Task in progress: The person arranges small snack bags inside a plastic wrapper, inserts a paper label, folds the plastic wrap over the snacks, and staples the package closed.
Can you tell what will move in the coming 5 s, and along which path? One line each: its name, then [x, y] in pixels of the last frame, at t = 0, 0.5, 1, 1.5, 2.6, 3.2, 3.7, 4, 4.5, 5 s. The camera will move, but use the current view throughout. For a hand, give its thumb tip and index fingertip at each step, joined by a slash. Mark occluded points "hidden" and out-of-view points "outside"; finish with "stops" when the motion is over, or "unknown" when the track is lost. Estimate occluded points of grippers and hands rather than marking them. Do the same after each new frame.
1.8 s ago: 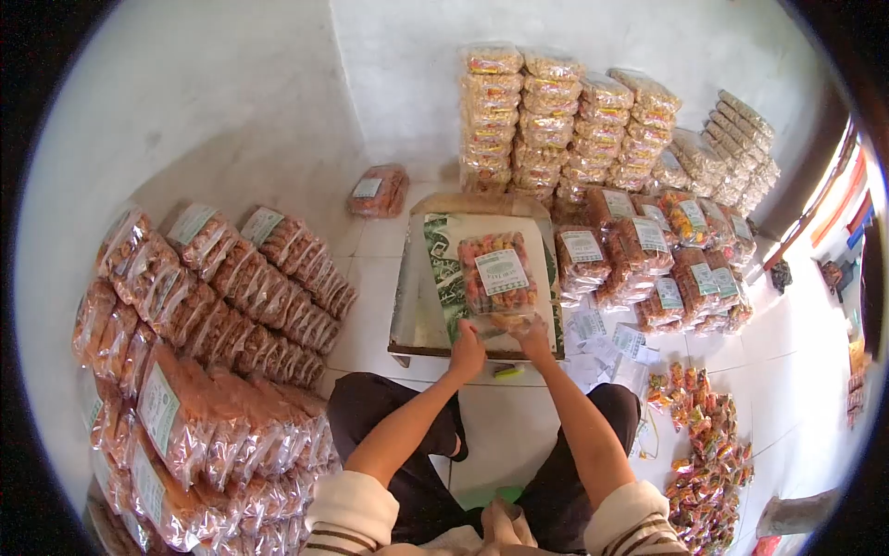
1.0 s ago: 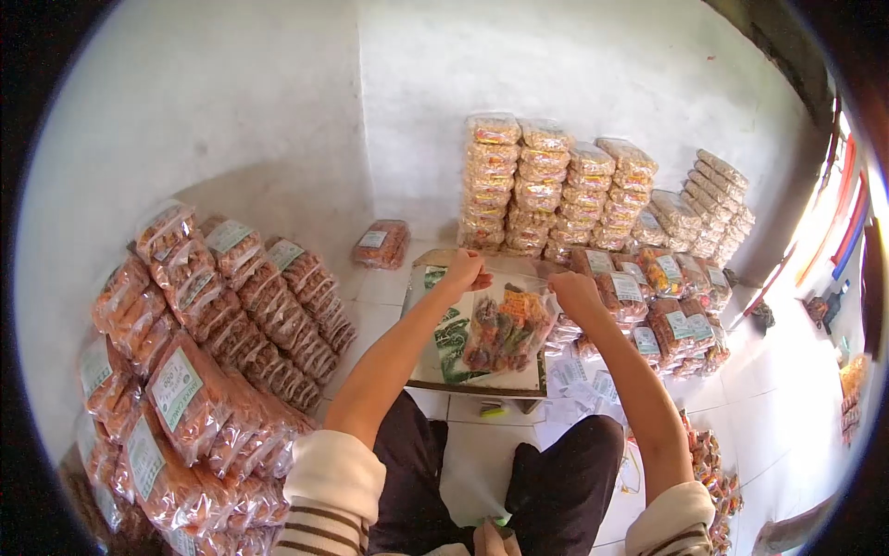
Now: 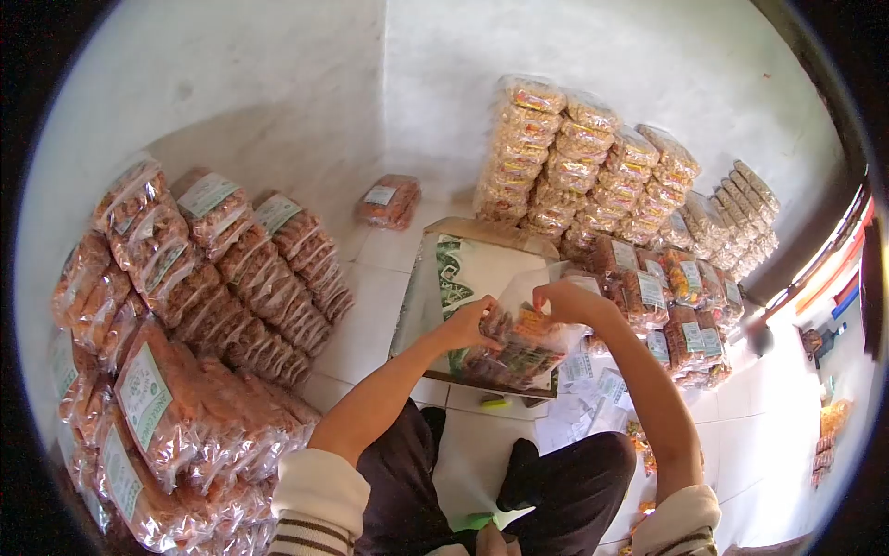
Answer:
clear plastic package of small snack bags with label: [517, 341] [514, 341] [514, 342] [525, 345] [532, 357] [541, 349] [529, 346] [533, 351] [531, 350] [525, 348]
left hand: [501, 351]/[496, 309] [501, 349]/[493, 307] [502, 347]/[485, 312] [505, 351]/[492, 300] [542, 336]/[535, 296] [550, 306]/[550, 306] [508, 341]/[504, 323] [532, 345]/[530, 328] [543, 324]/[536, 309] [532, 301]/[527, 300]
right hand: [542, 320]/[539, 310] [539, 297]/[540, 298] [596, 333]/[608, 305] [547, 363]/[569, 317] [552, 347]/[558, 329] [561, 316]/[567, 305] [549, 313]/[552, 309] [550, 315]/[553, 314] [551, 314]/[554, 310] [546, 335]/[565, 300]

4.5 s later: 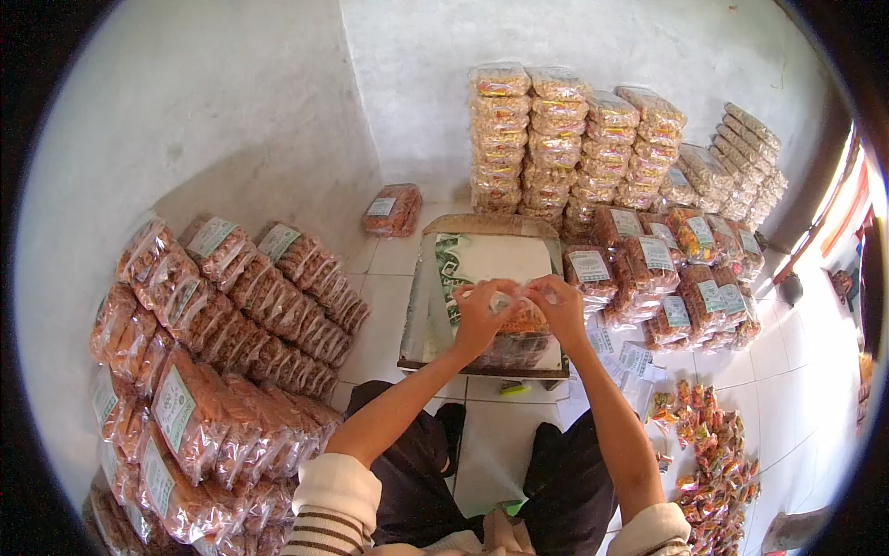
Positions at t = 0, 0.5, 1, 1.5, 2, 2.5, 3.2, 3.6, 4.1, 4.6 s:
left hand: [521, 304]/[513, 290] [509, 282]/[506, 282] [513, 287]/[508, 283] [521, 289]/[516, 284] [515, 278]/[511, 278] [518, 271]/[507, 278] [526, 269]/[514, 279] [520, 265]/[511, 281] [516, 260]/[509, 273] [525, 267]/[517, 268]
right hand: [528, 292]/[531, 288] [534, 314]/[549, 276] [533, 298]/[537, 291] [529, 293]/[534, 281] [525, 272]/[535, 281] [536, 256]/[543, 276] [548, 262]/[553, 277] [551, 270]/[558, 258] [527, 306]/[530, 275] [530, 301]/[531, 293]

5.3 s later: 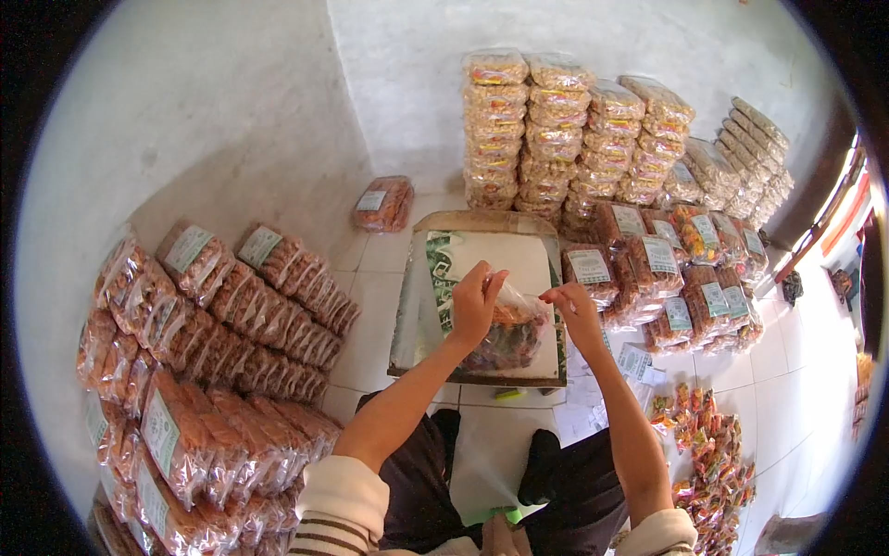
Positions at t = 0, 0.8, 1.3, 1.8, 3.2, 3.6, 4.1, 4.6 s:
left hand: [505, 271]/[487, 281] [486, 255]/[482, 277] [479, 301]/[472, 295] [488, 304]/[478, 288] [496, 293]/[487, 275] [519, 312]/[505, 277] [522, 304]/[519, 290] [507, 292]/[503, 289]
right hand: [548, 296]/[548, 300] [510, 305]/[517, 301] [509, 301]/[513, 299] [513, 293]/[519, 301] [529, 276]/[532, 283] [531, 280]/[533, 287] [534, 281]/[536, 286] [529, 269]/[529, 266]

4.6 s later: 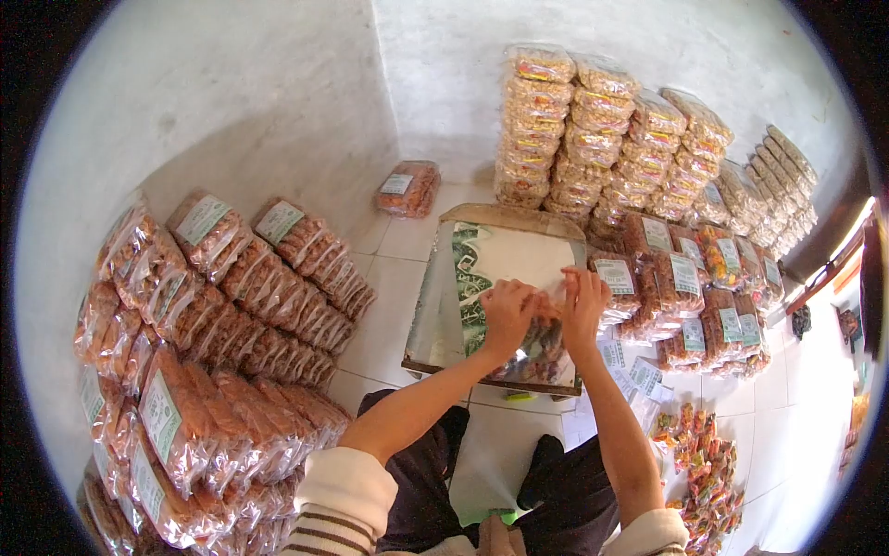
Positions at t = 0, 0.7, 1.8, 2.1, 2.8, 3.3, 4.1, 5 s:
clear plastic package of small snack bags with label: [538, 341] [535, 311] [540, 330] [539, 327] [543, 331] [534, 324] [533, 325] [530, 331]
right hand: [566, 278]/[566, 274] [549, 285]/[561, 271] [582, 273]/[579, 278] [558, 288]/[566, 293] [555, 275]/[559, 284] [542, 278]/[549, 290] [542, 295]/[549, 289] [547, 306]/[547, 306]

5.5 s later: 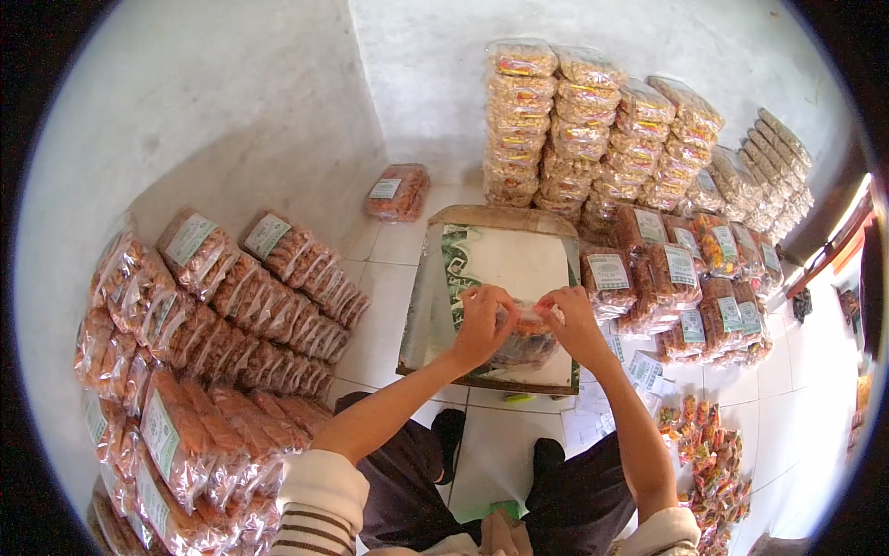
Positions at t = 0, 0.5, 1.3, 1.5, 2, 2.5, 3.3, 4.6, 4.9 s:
clear plastic package of small snack bags with label: [522, 335] [520, 335] [515, 339] [519, 338] [513, 334] [529, 338] [516, 342] [535, 334] [539, 342]
left hand: [516, 311]/[508, 303] [515, 313]/[506, 299] [516, 317]/[506, 306] [525, 323]/[518, 312] [525, 290]/[517, 292] [533, 308]/[528, 304] [525, 312]/[519, 310] [534, 295]/[529, 289] [541, 306]/[534, 296]
right hand: [541, 313]/[545, 307] [538, 318]/[539, 309] [541, 332]/[532, 313] [544, 325]/[538, 315] [539, 293]/[540, 291] [542, 307]/[544, 308] [543, 333]/[540, 313] [561, 289]/[568, 303] [563, 295]/[569, 312]

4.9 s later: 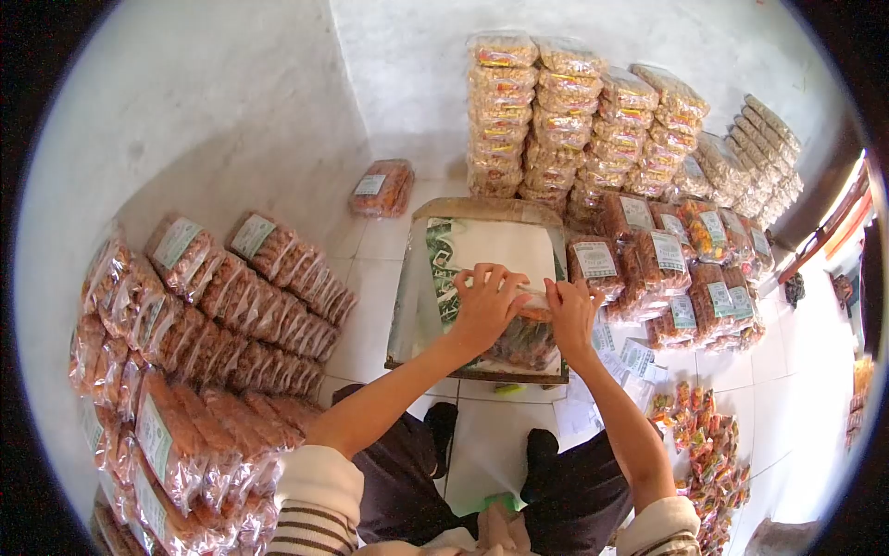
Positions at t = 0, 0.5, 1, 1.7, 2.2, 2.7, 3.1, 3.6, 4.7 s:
left hand: [524, 294]/[516, 284] [521, 299]/[517, 299] [526, 305]/[526, 295] [517, 329]/[529, 313] [512, 324]/[520, 313] [514, 326]/[518, 316] [515, 330]/[518, 316] [524, 334]/[525, 321] [518, 326]/[507, 319]
right hand: [547, 283]/[554, 299] [544, 299]/[556, 295] [547, 331]/[543, 311] [552, 332]/[542, 314] [553, 337]/[545, 319] [552, 339]/[545, 321] [549, 340]/[551, 324] [550, 327]/[550, 322] [537, 327]/[537, 316]

